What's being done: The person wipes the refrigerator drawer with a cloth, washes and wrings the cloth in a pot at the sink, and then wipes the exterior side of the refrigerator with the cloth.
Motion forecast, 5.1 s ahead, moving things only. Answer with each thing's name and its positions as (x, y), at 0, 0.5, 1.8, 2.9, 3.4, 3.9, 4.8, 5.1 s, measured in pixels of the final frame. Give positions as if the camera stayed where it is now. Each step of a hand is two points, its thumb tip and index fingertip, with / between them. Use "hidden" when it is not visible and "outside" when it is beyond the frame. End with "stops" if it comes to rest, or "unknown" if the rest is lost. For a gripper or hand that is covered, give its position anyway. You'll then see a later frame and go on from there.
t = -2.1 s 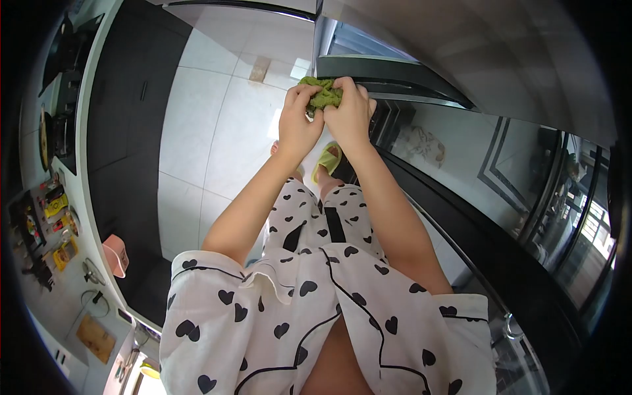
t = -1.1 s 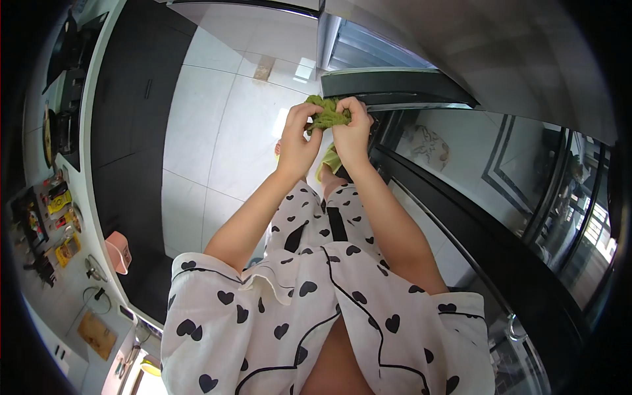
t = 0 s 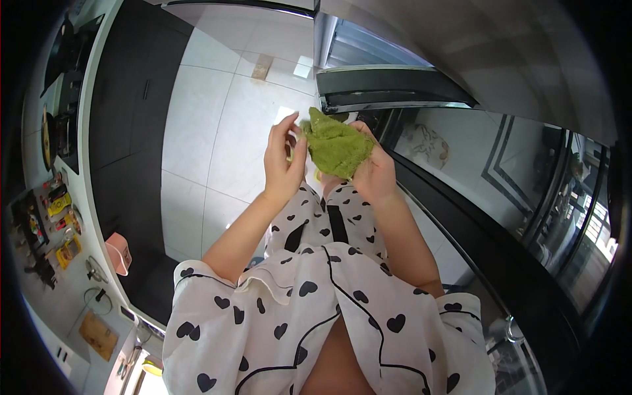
green cleaning cloth: (336, 146) (346, 131) (349, 85) (342, 96) (336, 116) (293, 130) (330, 90) (337, 88)
gray refrigerator compartment door: (398, 87) (398, 87) (399, 70) (399, 78) (401, 85) (400, 86) (399, 74) (401, 72)
left hand: (303, 149)/(299, 119) (306, 132)/(306, 128) (326, 92)/(334, 79) (330, 107)/(319, 97) (326, 111)/(324, 111) (292, 134)/(288, 126) (339, 111)/(333, 83) (355, 114)/(350, 84)
right hand: (362, 140)/(349, 129) (394, 131)/(381, 119) (372, 99)/(375, 78) (351, 103)/(356, 89) (350, 113)/(352, 106) (314, 140)/(313, 133) (357, 102)/(355, 84) (375, 100)/(372, 82)

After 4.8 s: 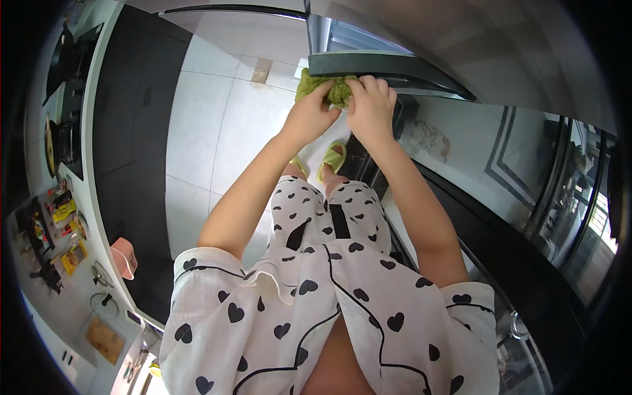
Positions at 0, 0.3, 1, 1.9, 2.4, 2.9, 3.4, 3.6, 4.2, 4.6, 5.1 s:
green cleaning cloth: (326, 90) (333, 87) (368, 79) (353, 94) (446, 105) (421, 93) (420, 99) (403, 97) (361, 102) (334, 104) (325, 105)
gray refrigerator compartment door: (393, 70) (395, 69) (394, 63) (394, 73) (396, 83) (392, 71) (390, 75) (392, 78) stops
left hand: (336, 110)/(329, 83) (351, 112)/(346, 83) (395, 103)/(396, 73) (366, 114)/(368, 83) (429, 120)/(433, 91) (408, 110)/(408, 79) (407, 114)/(415, 85) (388, 115)/(393, 89) (348, 128)/(340, 99) (330, 130)/(320, 101) (326, 129)/(319, 102)
right hand: (353, 101)/(350, 82) (370, 97)/(367, 80) (412, 98)/(413, 77) (396, 101)/(391, 84) (458, 111)/(462, 93) (426, 104)/(431, 85) (427, 107)/(431, 88) (404, 110)/(411, 89) (373, 112)/(381, 97) (343, 111)/(342, 96) (335, 113)/(335, 104)

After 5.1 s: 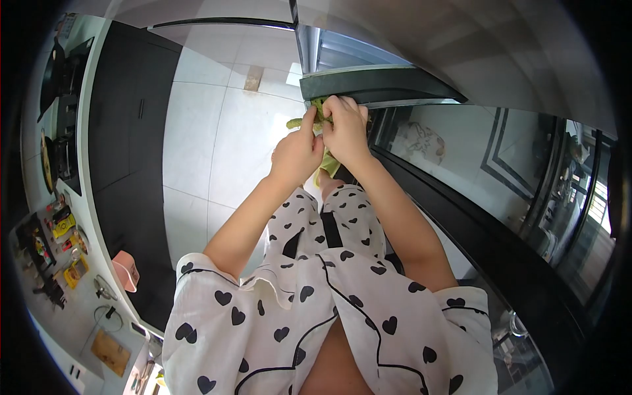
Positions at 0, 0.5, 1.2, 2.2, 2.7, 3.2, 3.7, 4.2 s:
green cleaning cloth: (317, 115) (310, 122) (319, 100) (325, 102) (324, 105) (326, 104) (330, 117) (361, 114)
gray refrigerator compartment door: (385, 86) (386, 86) (384, 72) (383, 75) (384, 76) (384, 79) (386, 85) (385, 88)
left hand: (319, 139)/(312, 111) (307, 135)/(304, 121) (313, 117)/(314, 86) (312, 121)/(320, 90) (313, 107)/(314, 84) (319, 109)/(311, 100) (324, 122)/(320, 103) (347, 143)/(351, 107)
right hand: (328, 122)/(327, 113) (320, 124)/(317, 121) (322, 106)/(317, 90) (332, 111)/(330, 88) (329, 109)/(324, 90) (328, 112)/(326, 94) (334, 124)/(332, 105) (372, 120)/(372, 103)

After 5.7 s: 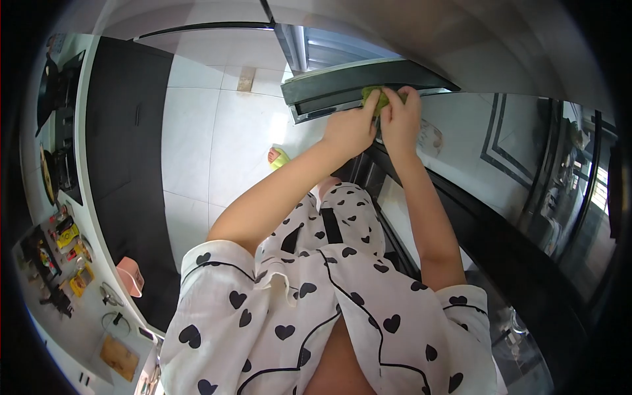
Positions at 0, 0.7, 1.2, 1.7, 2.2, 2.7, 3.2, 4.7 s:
green cleaning cloth: (381, 99) (348, 102) (410, 101) (381, 111) (351, 119) (453, 95) (389, 97) (297, 93)
gray refrigerator compartment door: (369, 81) (368, 74) (370, 84) (373, 94) (375, 91) (377, 92) (372, 78) (368, 63)
left hand: (373, 125)/(374, 90) (339, 125)/(340, 87) (402, 117)/(405, 87) (376, 130)/(374, 100) (355, 146)/(353, 110) (429, 117)/(440, 88) (371, 115)/(377, 83) (294, 105)/(292, 83)
right hand: (389, 107)/(387, 89) (359, 105)/(353, 88) (419, 107)/(416, 89) (387, 118)/(386, 101) (366, 126)/(364, 111) (451, 94)/(454, 86) (396, 99)/(398, 89) (311, 106)/(309, 95)

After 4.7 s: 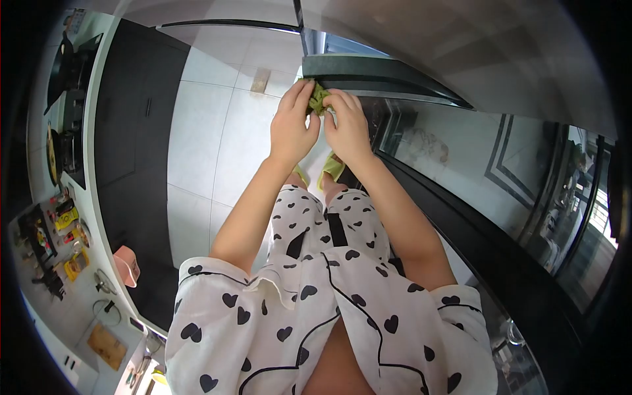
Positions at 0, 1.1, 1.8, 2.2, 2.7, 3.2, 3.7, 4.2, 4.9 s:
left hand: (313, 111)/(314, 89) (312, 95)/(301, 87) (307, 89)/(300, 83) (306, 90)/(297, 82) (309, 94)/(300, 82) (308, 85)/(299, 83) (308, 88)/(305, 86) (307, 97)/(302, 89) (321, 102)/(303, 101)
right hand: (330, 113)/(329, 103) (321, 115)/(326, 96) (322, 114)/(323, 97) (320, 117)/(321, 97) (320, 113)/(317, 98) (324, 99)/(323, 87) (321, 100)/(320, 90) (324, 109)/(320, 98) (348, 111)/(343, 105)

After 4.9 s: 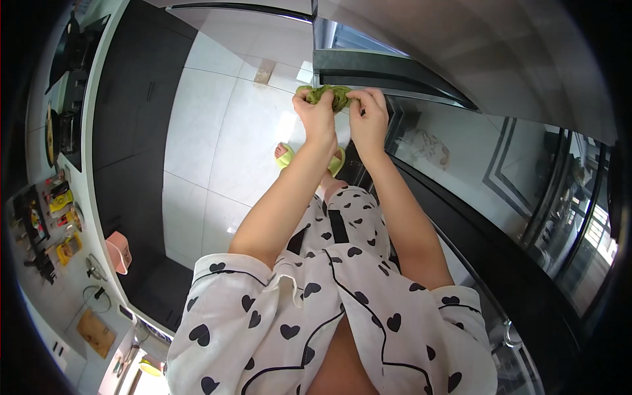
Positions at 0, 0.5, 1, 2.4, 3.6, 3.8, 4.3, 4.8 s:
green cleaning cloth: (328, 97) (380, 122) (344, 60) (331, 67) (327, 31) (336, 37) (327, 33) (338, 37)
gray refrigerator compartment door: (398, 73) (399, 74) (408, 75) (397, 55) stops
left hand: (327, 93)/(310, 91) (366, 133)/(366, 104) (345, 87)/(352, 60) (316, 78)/(322, 60) (331, 28)/(326, 20) (339, 36)/(334, 29) (331, 28)/(325, 21) (327, 18)/(333, 24)
right hand: (354, 103)/(350, 97) (399, 119)/(410, 101) (364, 78)/(362, 53) (339, 78)/(340, 63) (342, 41)/(335, 23) (347, 49)/(342, 31) (341, 45)/(332, 26) (344, 57)/(337, 37)

